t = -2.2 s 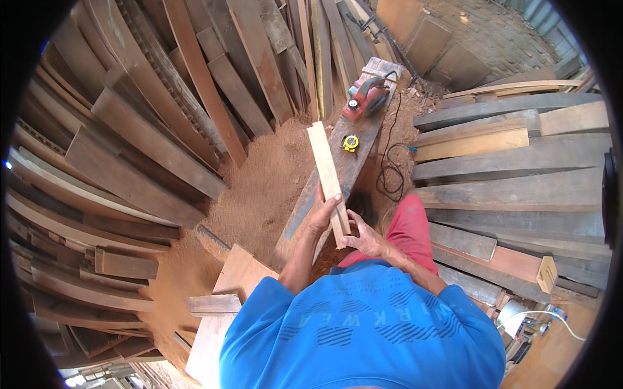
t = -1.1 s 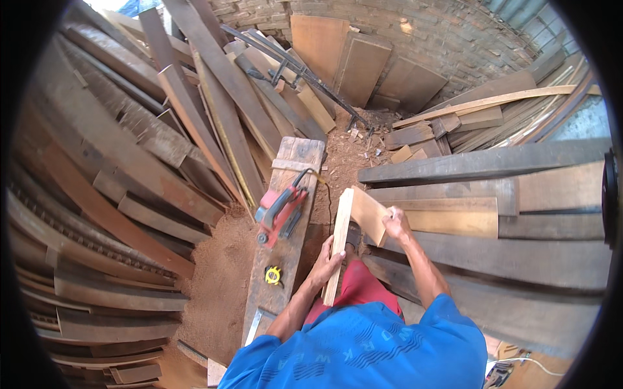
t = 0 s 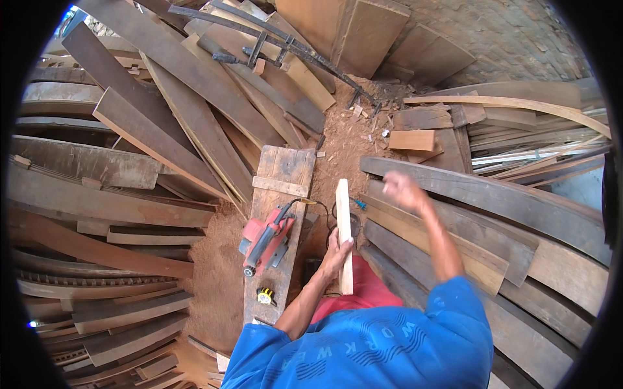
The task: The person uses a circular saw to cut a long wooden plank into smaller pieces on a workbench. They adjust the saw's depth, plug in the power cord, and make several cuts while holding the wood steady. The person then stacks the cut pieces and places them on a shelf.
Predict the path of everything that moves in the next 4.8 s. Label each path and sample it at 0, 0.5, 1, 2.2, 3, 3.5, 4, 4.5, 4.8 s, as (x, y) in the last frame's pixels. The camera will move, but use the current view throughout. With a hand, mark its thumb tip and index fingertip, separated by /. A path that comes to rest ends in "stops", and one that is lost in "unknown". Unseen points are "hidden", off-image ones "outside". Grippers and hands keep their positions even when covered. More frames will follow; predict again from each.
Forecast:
short pale wooden board: (345, 235) (368, 174) (412, 157) (416, 140) (416, 140) hidden hidden hidden hidden
left hand: (350, 239)/(338, 228) (377, 200)/(374, 194) (334, 278)/(328, 272) (332, 282)/(329, 277) (327, 316)/(331, 314) (293, 333)/(302, 331) (294, 363)/(283, 370) (291, 361)/(275, 366) (292, 362)/(276, 367)
right hand: (384, 189)/(385, 178) (390, 197)/(394, 192) (424, 163)/(430, 159) (402, 176)/(406, 169) (357, 269)/(361, 267) (279, 301)/(273, 291) (278, 314)/(263, 295) (276, 305)/(270, 288) (282, 306)/(279, 292)

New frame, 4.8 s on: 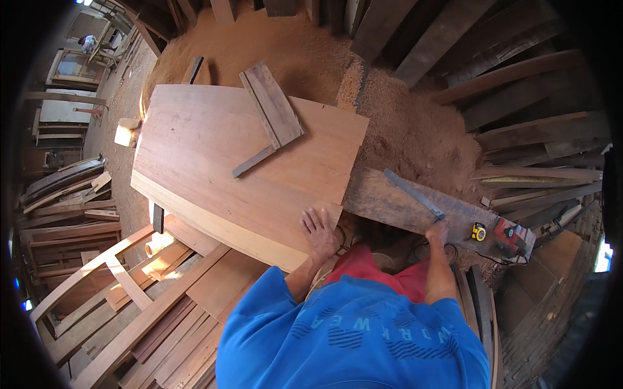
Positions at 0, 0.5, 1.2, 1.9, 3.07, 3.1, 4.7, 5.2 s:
wooden square cutting guide: (270, 110) (270, 110) (294, 125) (337, 123) (363, 341) (363, 343) outside outside
left hand: (333, 232)/(322, 210) (273, 161)/(252, 145) (309, 173)/(292, 161) (347, 165)/(343, 151) (385, 345)/(389, 349) (387, 347)/(392, 351) (362, 299)/(365, 295) (336, 312)/(340, 307)
right hand: (429, 227)/(442, 223) (429, 226)/(443, 222) (409, 246)/(410, 249) (413, 275)/(412, 275) (353, 335)/(353, 336) (349, 337)/(349, 338) outside outside

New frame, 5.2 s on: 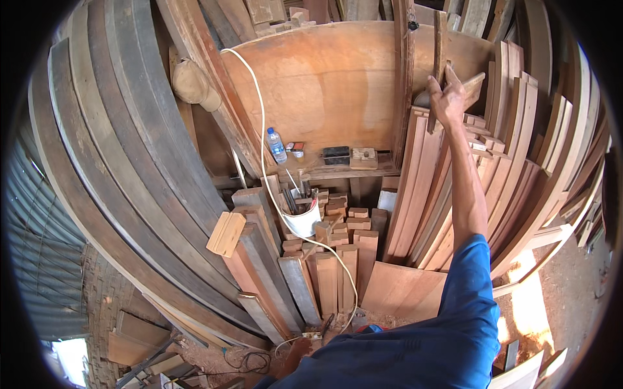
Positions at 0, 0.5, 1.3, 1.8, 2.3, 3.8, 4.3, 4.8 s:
wooden square cutting guide: (454, 93) (454, 96) (453, 95) (448, 91) (441, 93) (447, 91) (446, 100) (459, 97)
left hand: (315, 344)/(314, 345) (309, 345)/(309, 347) (312, 332)/(311, 335) (310, 332)/(310, 335) (308, 332)/(308, 336) (308, 322)/(307, 328) (309, 335)/(310, 330) (310, 329)/(309, 325)
right hand: (431, 78)/(440, 67) (432, 74)/(442, 68) (423, 75)/(432, 73) (423, 70)/(432, 69) (413, 71)/(421, 71) (409, 85)/(420, 74) (413, 94)/(424, 85) (420, 95)/(432, 81)

